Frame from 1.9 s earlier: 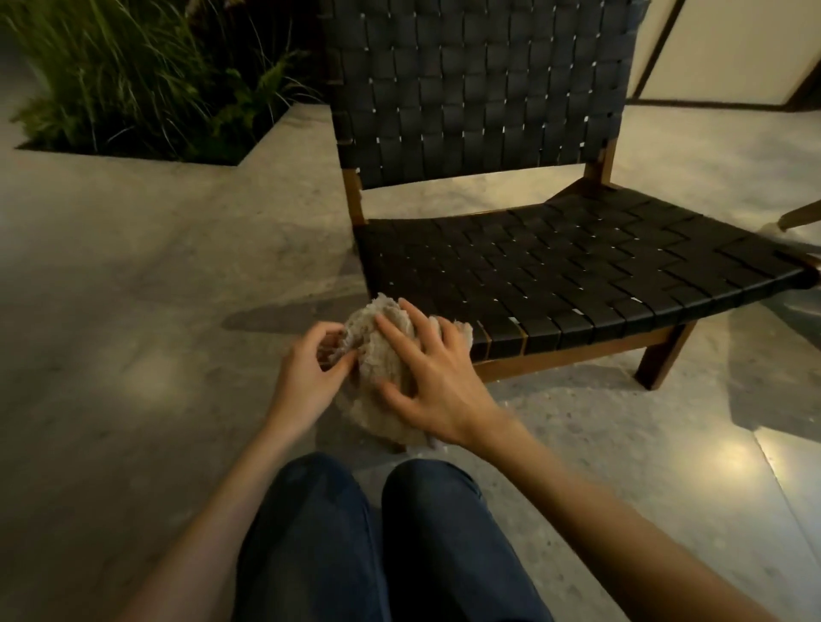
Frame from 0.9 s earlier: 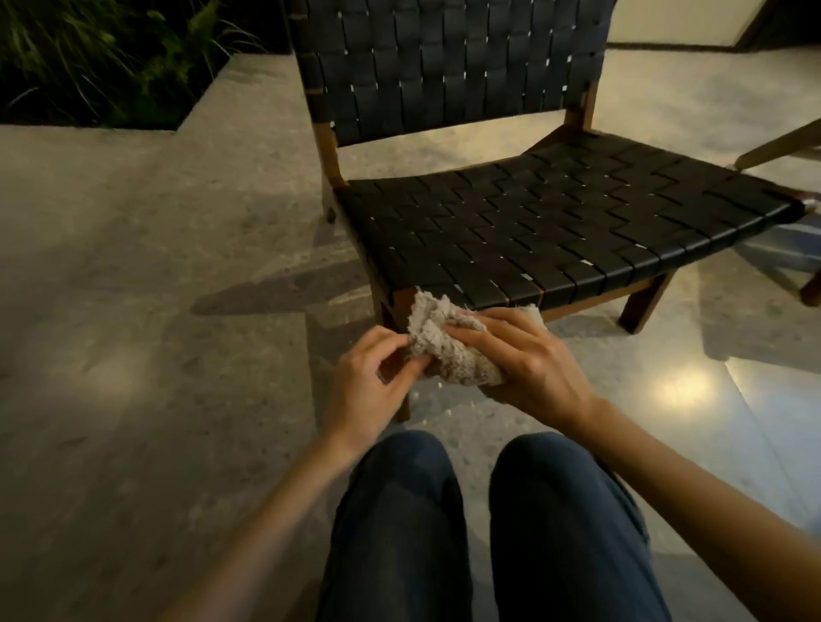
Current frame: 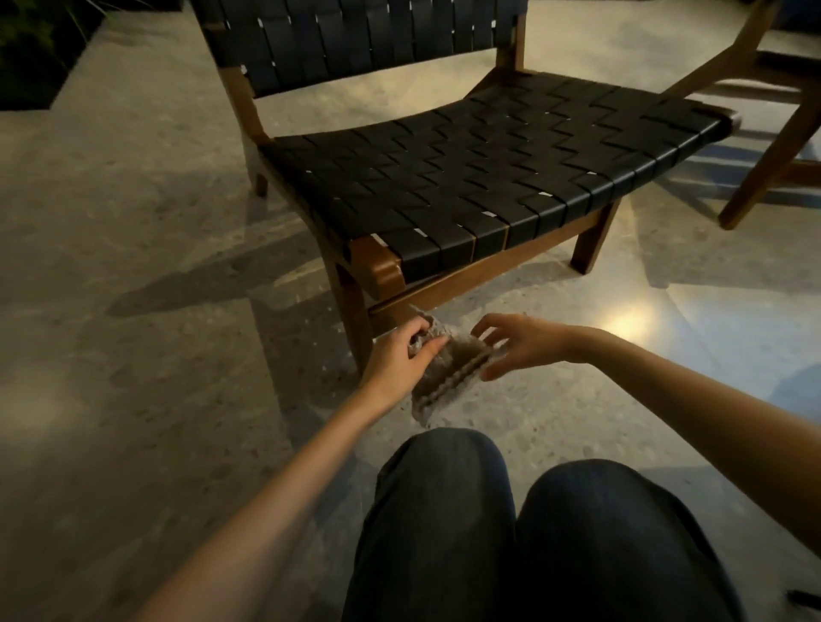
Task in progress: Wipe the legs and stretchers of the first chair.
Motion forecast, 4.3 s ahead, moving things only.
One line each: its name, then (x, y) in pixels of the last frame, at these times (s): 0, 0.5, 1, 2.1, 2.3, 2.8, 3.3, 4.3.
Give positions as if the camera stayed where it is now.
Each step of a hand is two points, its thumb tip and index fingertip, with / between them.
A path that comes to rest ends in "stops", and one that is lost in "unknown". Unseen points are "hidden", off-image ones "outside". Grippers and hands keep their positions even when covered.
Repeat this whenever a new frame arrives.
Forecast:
gray fluffy cleaning cloth: (444, 364) (420, 383) (399, 382) (364, 306) (356, 301) (352, 295) (378, 366) (380, 390)
left hand: (444, 339)/(444, 336) (418, 350)/(420, 345) (363, 383)/(331, 328) (343, 313)/(323, 296) (345, 304)/(332, 281) (344, 302)/(332, 280) (364, 364)/(361, 351) (376, 389)/(368, 380)
right hand: (472, 370)/(466, 339) (429, 376)/(417, 349) (403, 361)/(394, 356) (359, 315)/(368, 280) (353, 307)/(346, 278) (358, 308)/(349, 293) (383, 376)/(380, 349) (379, 389)/(382, 370)

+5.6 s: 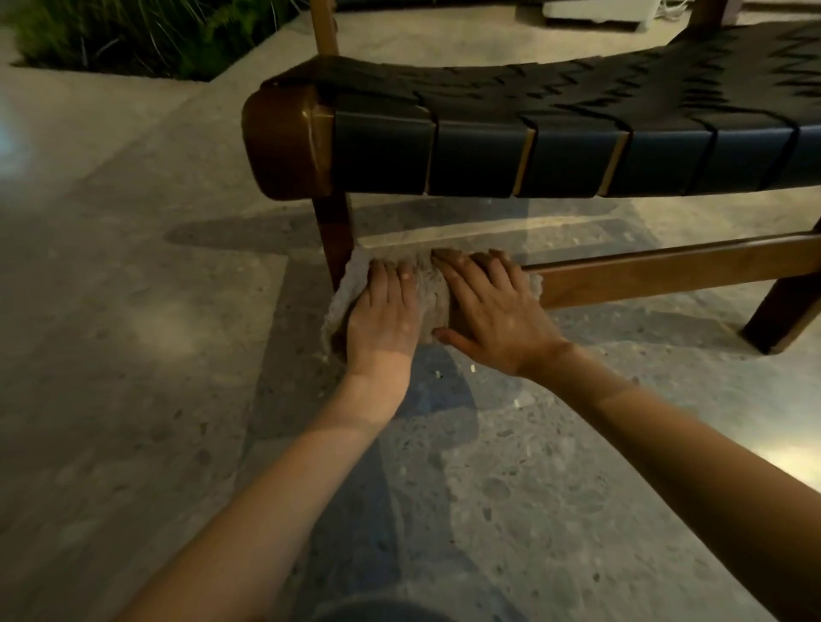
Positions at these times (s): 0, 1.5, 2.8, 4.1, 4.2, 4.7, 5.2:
gray fluffy cleaning cloth: (427, 292) (764, 259) (465, 294) (564, 265) (623, 263) (729, 266) outside
left hand: (403, 291)/(402, 247) (730, 264)/(765, 215) (416, 311)/(431, 276) (539, 284)/(551, 223) (600, 297)/(614, 219) (719, 234)/(733, 228) outside
right hand: (437, 326)/(446, 264) (756, 286)/(789, 230) (497, 312)/(487, 265) (572, 288)/(586, 228) (631, 289)/(649, 227) (761, 293)/(786, 234) outside

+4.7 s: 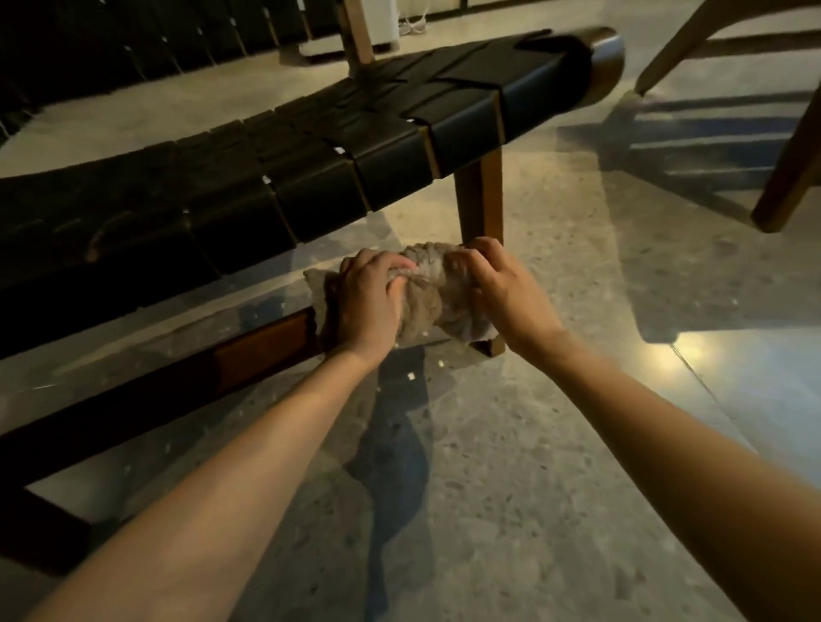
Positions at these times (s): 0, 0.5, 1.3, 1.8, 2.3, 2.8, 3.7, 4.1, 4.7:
gray fluffy cleaning cloth: (423, 295) (479, 204) (478, 176) (477, 192) (489, 300) (469, 315) (482, 342) (502, 360) hidden
left hand: (398, 273)/(409, 261) (468, 202)/(449, 173) (477, 199)/(453, 171) (485, 217)/(456, 185) (470, 329)/(465, 288) (404, 308)/(421, 261) (404, 318)/(416, 253) (447, 363)/(440, 296) unknown
right hand: (463, 307)/(456, 250) (528, 188)/(517, 167) (494, 189)/(496, 152) (498, 204)/(498, 164) (497, 314)/(520, 259) (473, 313)/(485, 291) (499, 337)/(495, 324) (499, 338)/(510, 308) unknown

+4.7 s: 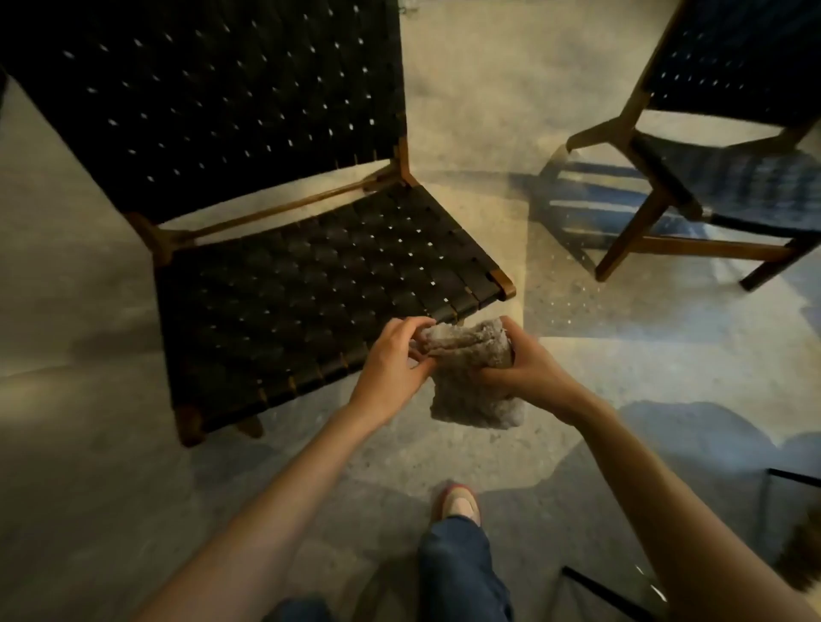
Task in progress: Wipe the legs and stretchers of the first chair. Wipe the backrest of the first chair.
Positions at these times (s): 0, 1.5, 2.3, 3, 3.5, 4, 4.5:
gray fluffy cleaning cloth: (470, 369) outside outside outside (98, 129) (51, 74) outside
left hand: (439, 358)/(437, 320) outside outside outside (77, 161)/(87, 133) (22, 76)/outside outside
right hand: (469, 370)/(472, 334) outside outside (36, 80)/(58, 97) (103, 122)/(130, 123) (48, 90)/(50, 62) outside

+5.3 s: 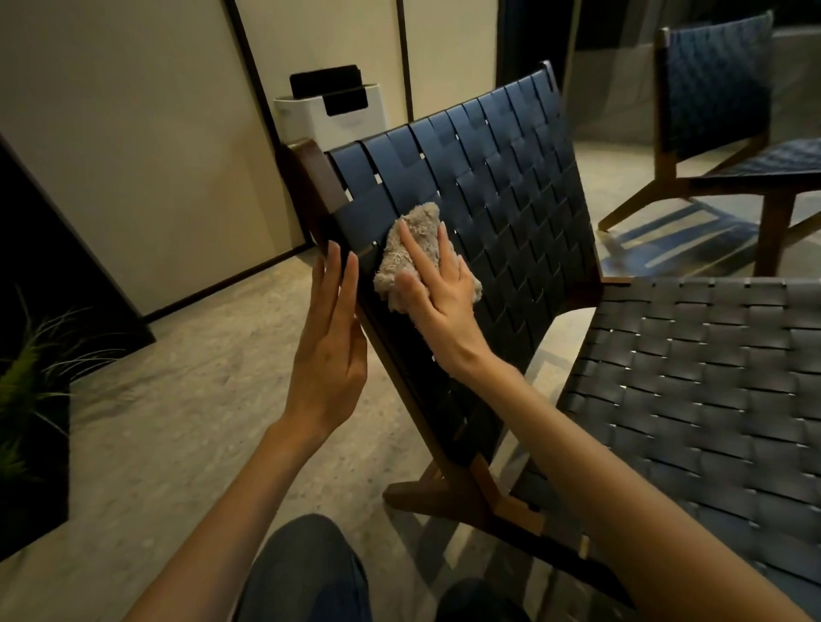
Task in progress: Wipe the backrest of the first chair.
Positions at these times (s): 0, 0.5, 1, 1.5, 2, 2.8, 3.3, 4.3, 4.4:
gray fluffy cleaning cloth: (416, 257) (468, 360) (423, 221) (441, 227) (502, 340) (461, 198) (512, 290) (537, 302) (525, 275)
left hand: (356, 317)/(345, 253) (367, 332)/(354, 269) (374, 279)/(352, 216) (375, 249)/(374, 201) (387, 269)/(390, 231) (403, 247)/(397, 223) (422, 259)/(418, 221) (465, 244)/(467, 199) (467, 241)/(470, 196)
right hand: (392, 274)/(403, 220) (466, 386)/(465, 350) (413, 243)/(409, 208) (426, 252)/(431, 226) (493, 353)/(499, 325) (447, 221)/(452, 201) (505, 304)/(507, 276) (530, 316)/(534, 291) (519, 290)/(522, 265)

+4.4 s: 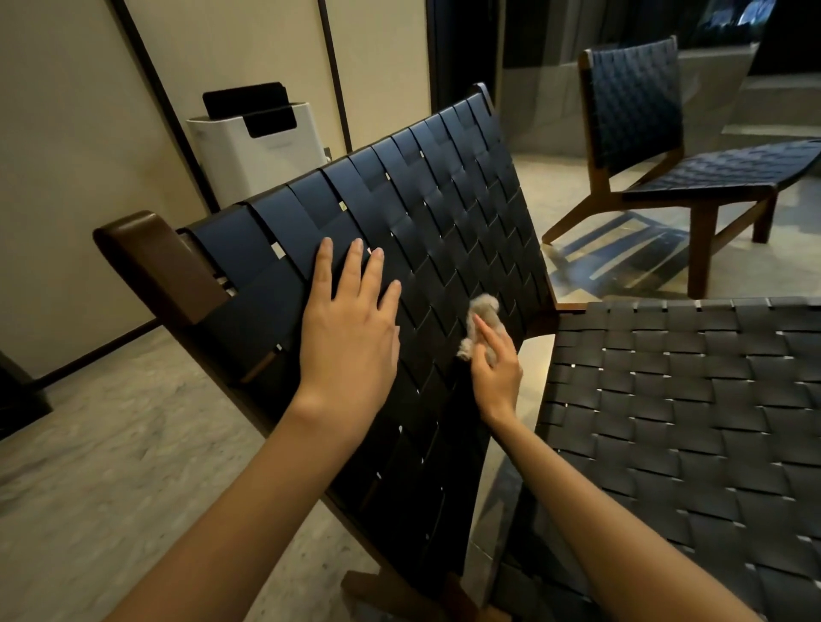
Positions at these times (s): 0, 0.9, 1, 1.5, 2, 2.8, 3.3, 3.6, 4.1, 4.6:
gray fluffy cleaning cloth: (481, 327) (508, 337) (508, 337) (430, 141) (507, 292) (331, 191) (402, 213) (450, 212) (361, 378) (455, 252)
left hand: (409, 314)/(407, 256) (423, 297)/(428, 242) (423, 298)/(428, 241) (427, 279)/(431, 222) (421, 279)/(423, 226) (266, 309)/(229, 215) (323, 359)/(332, 294) (320, 362)/(321, 324) (301, 381)/(301, 313) (327, 396)/(322, 353)
right hand: (476, 344)/(476, 315) (504, 353)/(503, 324) (504, 352)/(504, 322) (421, 141)/(415, 117) (504, 300)/(504, 280) (325, 224)/(309, 179) (394, 243)/(391, 202) (438, 220)/(443, 193) (352, 411)/(339, 358) (446, 266)/(449, 237)

